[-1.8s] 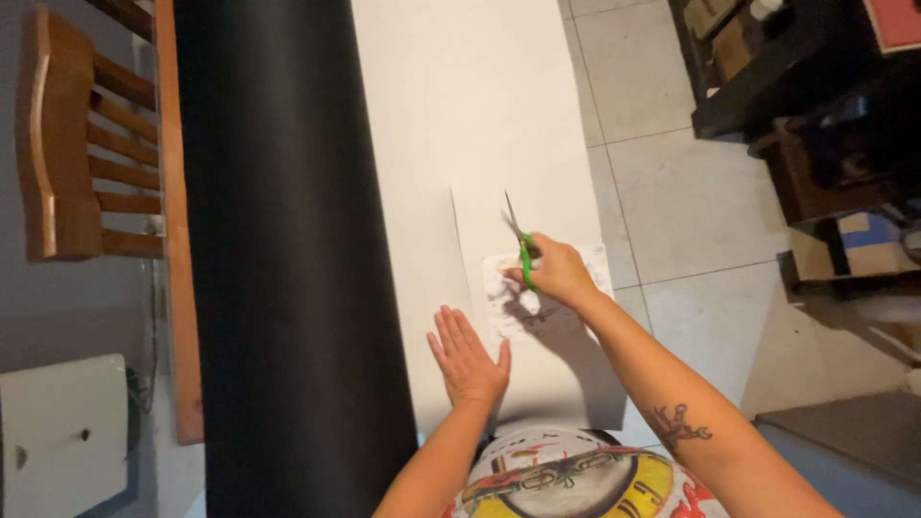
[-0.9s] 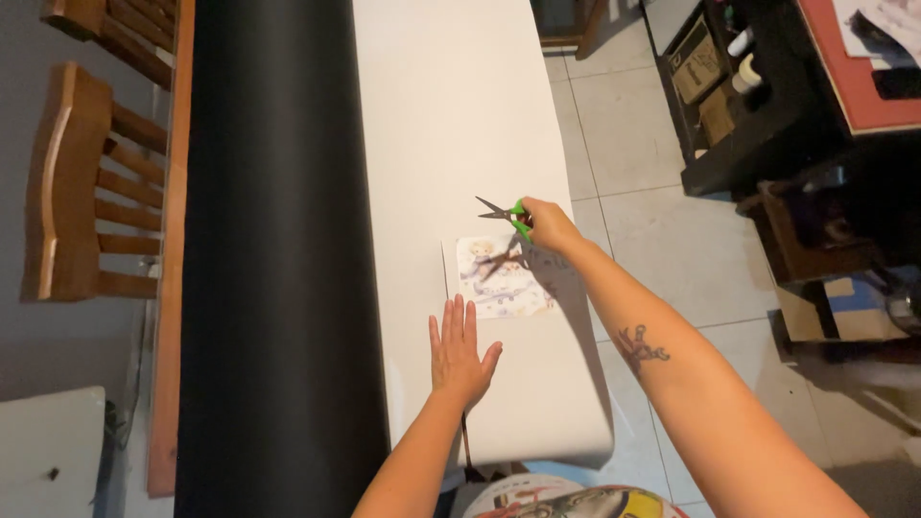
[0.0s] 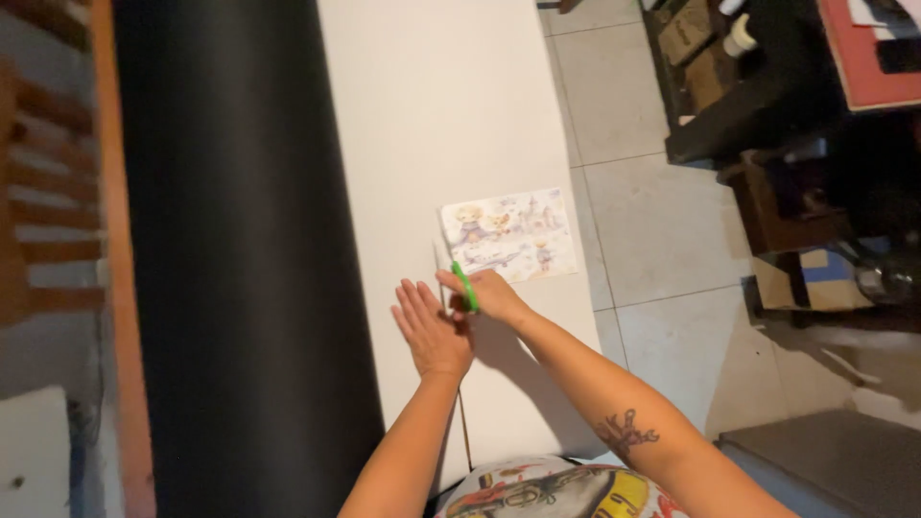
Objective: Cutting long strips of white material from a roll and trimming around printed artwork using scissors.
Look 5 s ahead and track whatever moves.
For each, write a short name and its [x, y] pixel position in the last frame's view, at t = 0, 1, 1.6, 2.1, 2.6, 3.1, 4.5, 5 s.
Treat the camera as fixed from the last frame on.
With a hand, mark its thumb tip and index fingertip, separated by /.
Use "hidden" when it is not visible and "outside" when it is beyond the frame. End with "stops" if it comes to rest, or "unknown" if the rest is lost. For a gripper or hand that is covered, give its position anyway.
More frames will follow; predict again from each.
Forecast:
green-handled scissors: [456, 272] [434, 255] [435, 251] [436, 243] [431, 230] [429, 220] [428, 205] [425, 193]
right hand: [432, 286]/[450, 311] [404, 259]/[424, 299] [407, 254]/[429, 292] [407, 247]/[433, 283] [403, 235]/[427, 272] [402, 219]/[424, 260] [406, 209]/[426, 242] [402, 196]/[422, 230]

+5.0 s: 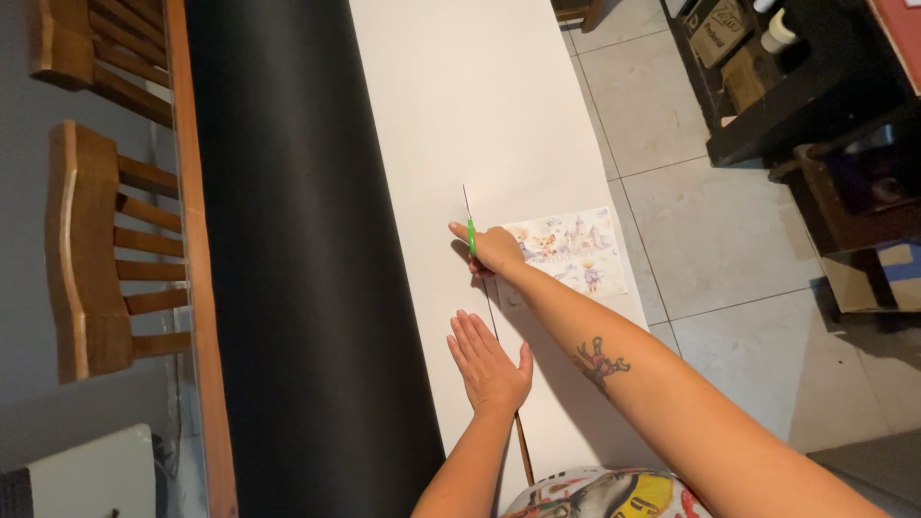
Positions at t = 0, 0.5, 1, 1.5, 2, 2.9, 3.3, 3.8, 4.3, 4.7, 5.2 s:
green-handled scissors: [471, 224] [468, 217] [468, 214] [468, 210] [468, 202] [460, 184] [466, 186] [464, 176] [541, 222] [543, 208] [505, 106]
printed artwork sheet: [560, 258] [560, 258] [560, 258] [560, 258] [560, 258] [560, 258] [560, 258] [560, 258] [560, 258] [550, 258] [512, 157]
left hand: [525, 347]/[475, 318] [527, 347]/[476, 319] [526, 346]/[475, 319] [528, 346]/[475, 318] [527, 346]/[476, 319] [527, 346]/[475, 319] [527, 346]/[474, 318] [524, 343]/[472, 313] [527, 346]/[483, 311] [518, 299]/[492, 265] [519, 299]/[495, 257]
right hand: [449, 229]/[470, 259] [446, 218]/[468, 251] [448, 215]/[468, 245] [450, 212]/[470, 240] [450, 206]/[470, 231] [440, 181]/[462, 214] [447, 190]/[469, 215] [445, 181]/[472, 202] [540, 244]/[551, 213] [564, 225]/[557, 208] [520, 113]/[524, 108]

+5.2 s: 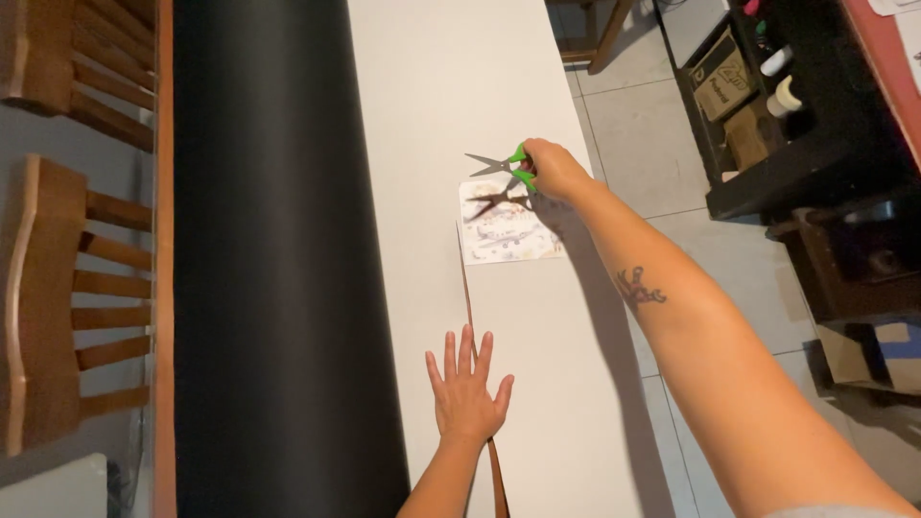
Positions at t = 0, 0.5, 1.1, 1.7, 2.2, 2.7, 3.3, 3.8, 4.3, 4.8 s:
green-handled scissors: [508, 165] [547, 335] outside [666, 405] [481, 289] [459, 249] [455, 237] [456, 233] [455, 222] [453, 212]
left hand: [509, 377]/[487, 332] [507, 382]/[486, 337] [590, 425]/[550, 394] [551, 512]/[519, 490] [520, 428]/[489, 417] [477, 346]/[442, 340] stops
right hand: [523, 174]/[528, 169] [544, 363]/[562, 323] outside [664, 426]/[666, 445] [460, 284]/[480, 322] [438, 253]/[460, 289] [432, 237]/[454, 282] [433, 237]/[457, 281] [440, 226]/[461, 268] [436, 213]/[458, 257]

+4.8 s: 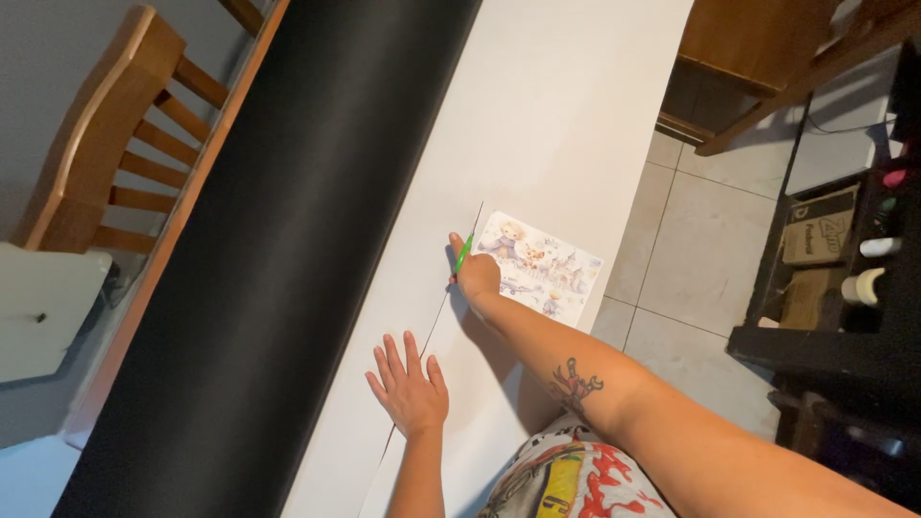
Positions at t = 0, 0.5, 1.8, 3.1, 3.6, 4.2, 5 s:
green-handled scissors: [469, 240] [471, 232] [477, 217] [480, 210] [482, 204] [485, 201] [488, 193]
left hand: [430, 359]/[405, 334] [429, 359]/[405, 333] [429, 360]/[404, 334] [433, 339]/[404, 329] [463, 277]/[451, 255] [461, 276]/[452, 254] unknown
right hand: [454, 234]/[453, 281] [456, 224]/[454, 272] [463, 211]/[463, 251] [460, 208]/[462, 243] [461, 209]/[459, 247] [461, 195]/[467, 244] [468, 193]/[473, 234]

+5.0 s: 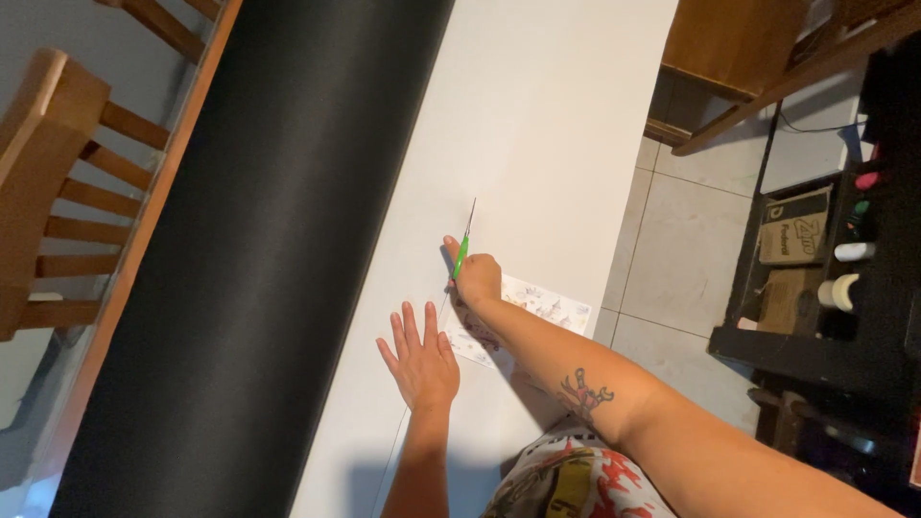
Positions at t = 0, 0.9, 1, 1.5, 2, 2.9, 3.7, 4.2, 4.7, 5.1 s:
green-handled scissors: [465, 240] [471, 218] [471, 220] [473, 211] [476, 199] [481, 191] [483, 181] [486, 174] [488, 165] [492, 154]
right hand: [443, 243]/[451, 283] [450, 213]/[451, 259] [453, 214]/[454, 259] [452, 207]/[455, 252] [455, 196]/[458, 240] [457, 189]/[461, 232] [467, 177]/[472, 218] [470, 171]/[478, 213] [472, 162]/[477, 204] [475, 147]/[478, 191]

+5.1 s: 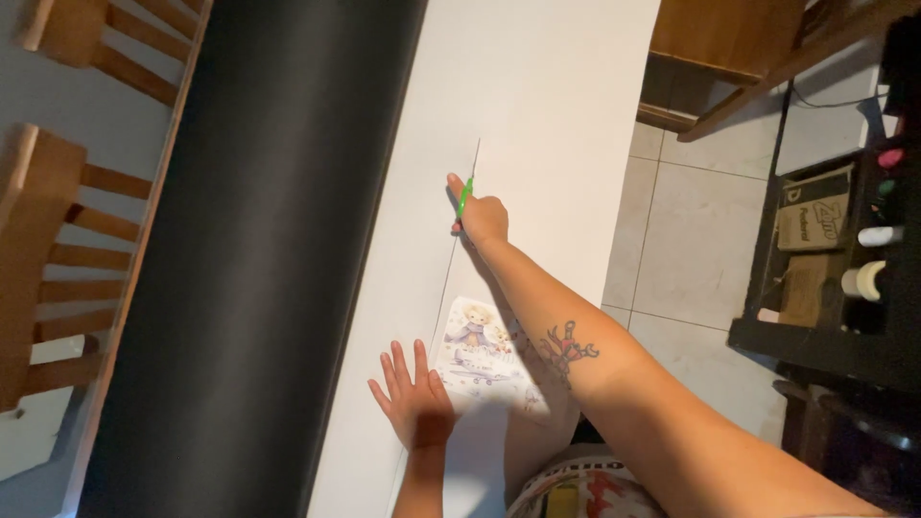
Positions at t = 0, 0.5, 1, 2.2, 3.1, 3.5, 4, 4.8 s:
green-handled scissors: [469, 181] [471, 182] [472, 174] [475, 157] [482, 144] [484, 132] [486, 118] [488, 111]
right hand: [451, 175]/[458, 221] [452, 180]/[475, 218] [455, 173]/[469, 216] [458, 152]/[461, 200] [465, 145]/[484, 186] [466, 129]/[482, 172] [466, 113]/[474, 160] [471, 109]/[491, 149]

